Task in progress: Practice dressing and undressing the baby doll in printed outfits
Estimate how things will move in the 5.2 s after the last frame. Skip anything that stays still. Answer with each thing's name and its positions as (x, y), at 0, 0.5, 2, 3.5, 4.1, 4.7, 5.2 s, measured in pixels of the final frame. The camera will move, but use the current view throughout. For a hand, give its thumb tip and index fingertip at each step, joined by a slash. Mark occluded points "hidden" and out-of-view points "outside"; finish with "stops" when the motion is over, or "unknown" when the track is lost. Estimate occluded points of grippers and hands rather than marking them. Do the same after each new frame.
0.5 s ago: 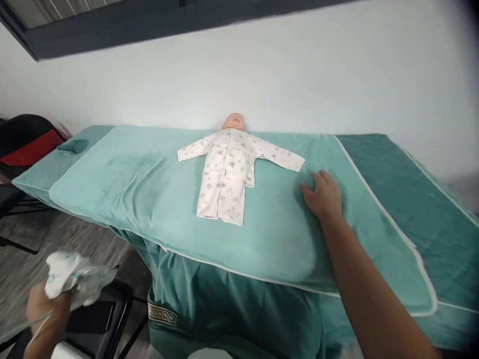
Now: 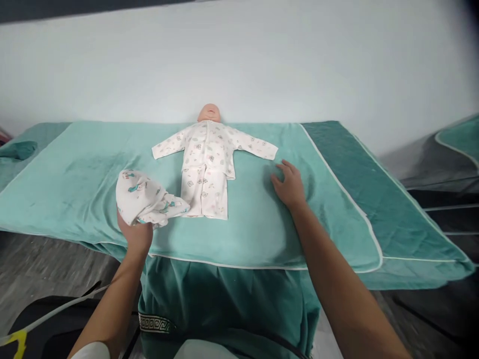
white baby outfit with teal print: (146, 200) (186, 157) (285, 177) stops
left hand: (153, 201)/(143, 188) (197, 156)/(191, 145) (207, 126)/(212, 121) (206, 127)/(213, 124) (206, 128)/(213, 127) (205, 135)/(208, 135) (205, 135)/(211, 132)
right hand: (272, 174)/(274, 165) (192, 181)/(200, 143) (216, 126)/(213, 121) (216, 128)/(212, 123) (217, 129)/(211, 123) (218, 135)/(212, 134) (215, 140)/(209, 136)

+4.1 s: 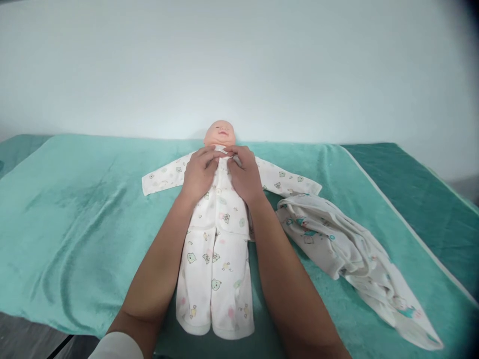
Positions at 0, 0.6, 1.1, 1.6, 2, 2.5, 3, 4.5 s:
left hand: (215, 160)/(226, 158) (215, 172)/(219, 172) (215, 173)/(224, 168) (211, 175)/(226, 173) (217, 186)/(221, 191) (215, 195)/(219, 195) (216, 193)/(221, 193) (219, 192)/(213, 197)
right hand: (232, 162)/(224, 153) (234, 173)/(225, 171) (230, 181)/(220, 175) (228, 180)/(223, 166) (238, 175)/(234, 177) (231, 182)/(225, 180) (233, 180)/(228, 178) (225, 181)/(221, 179)

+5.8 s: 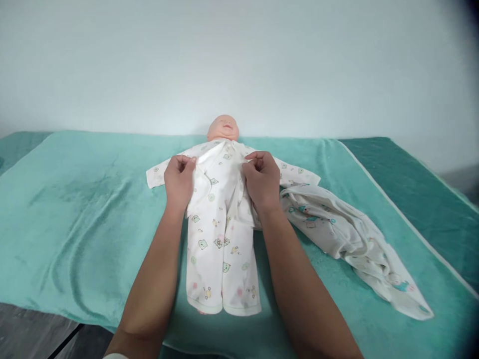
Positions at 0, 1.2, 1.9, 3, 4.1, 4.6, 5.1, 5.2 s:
baby doll: (222, 195) (222, 195) (222, 195) (222, 195) (226, 203) (237, 193) (227, 201) (227, 200)
white printed baby shirt: (237, 179) (242, 179) (262, 184) (259, 194) (190, 196) (196, 187) (190, 190) (190, 190)
left hand: (194, 159)/(193, 164) (194, 162)/(197, 156) (205, 161)/(206, 151) (184, 169)/(189, 151) (175, 169)/(181, 153) (170, 173)/(171, 153) (181, 166)/(181, 155) (178, 167)/(180, 156)
right hand: (247, 168)/(248, 161) (247, 165)/(247, 165) (287, 164)/(286, 160) (242, 149)/(236, 141) (189, 166)/(186, 161) (205, 150)/(203, 147) (193, 153)/(188, 147) (213, 146)/(206, 142)

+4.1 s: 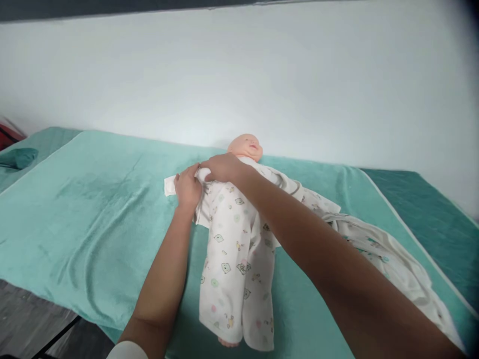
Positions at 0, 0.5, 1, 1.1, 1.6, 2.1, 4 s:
baby doll: (239, 219) (252, 211) (241, 217) (241, 216) (241, 216) (243, 214) (230, 212)
white printed baby shirt: (204, 207) (210, 199) (204, 201) (204, 201) (277, 214) (279, 214) hidden
left hand: (193, 179)/(199, 164) (187, 182)/(190, 163) (198, 176)/(199, 166) (195, 177)/(198, 167) (195, 181)/(196, 166) (274, 188)/(280, 188) (265, 177)/(271, 172)
right hand: (207, 178)/(203, 173) (225, 165)/(223, 161) (213, 167)/(208, 160) (235, 163)/(227, 157) (283, 190)/(276, 174) (290, 189)/(292, 177) unknown

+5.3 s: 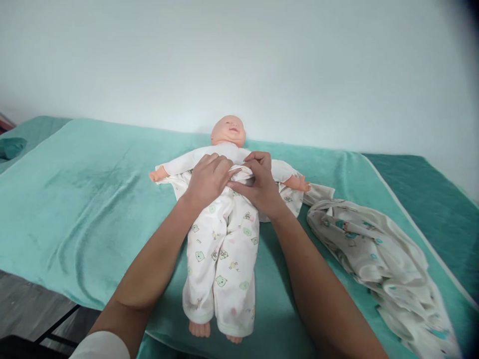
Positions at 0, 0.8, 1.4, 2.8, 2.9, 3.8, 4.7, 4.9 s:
white printed baby pants: (223, 247) (219, 256) (224, 267) (212, 303) (213, 307) (216, 351) hidden hidden
left hand: (237, 169)/(229, 174) (207, 207)/(198, 198) (198, 204)/(193, 208) (190, 256)/(183, 260) (190, 260)/(185, 256) (205, 299)/(205, 280) unknown
right hand: (227, 182)/(239, 175) (245, 205)/(256, 204) (251, 213)/(262, 217) (238, 274)/(250, 280) (241, 277)/(250, 277) (224, 314)/(240, 318) unknown

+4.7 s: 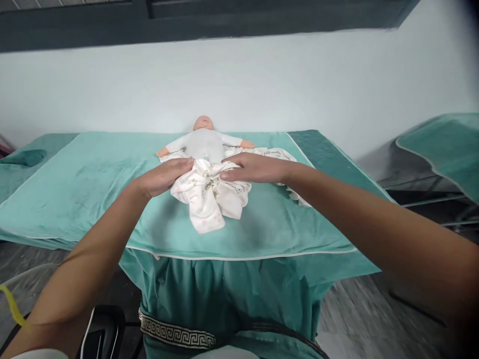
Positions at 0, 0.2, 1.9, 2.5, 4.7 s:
baby doll: (204, 147) (204, 147) (204, 147) (204, 147) (141, 149)
white printed baby pants: (209, 191) (212, 191) (218, 185) (198, 155) (166, 188)
left hand: (195, 159)/(204, 173) (204, 152)/(203, 168) (196, 149)/(182, 156) (194, 172)/(188, 167) (131, 151)/(134, 156)
right hand: (220, 183)/(219, 183) (218, 171)/(223, 164) (238, 161)/(251, 154) (197, 102)/(190, 113) (148, 131)/(148, 123)

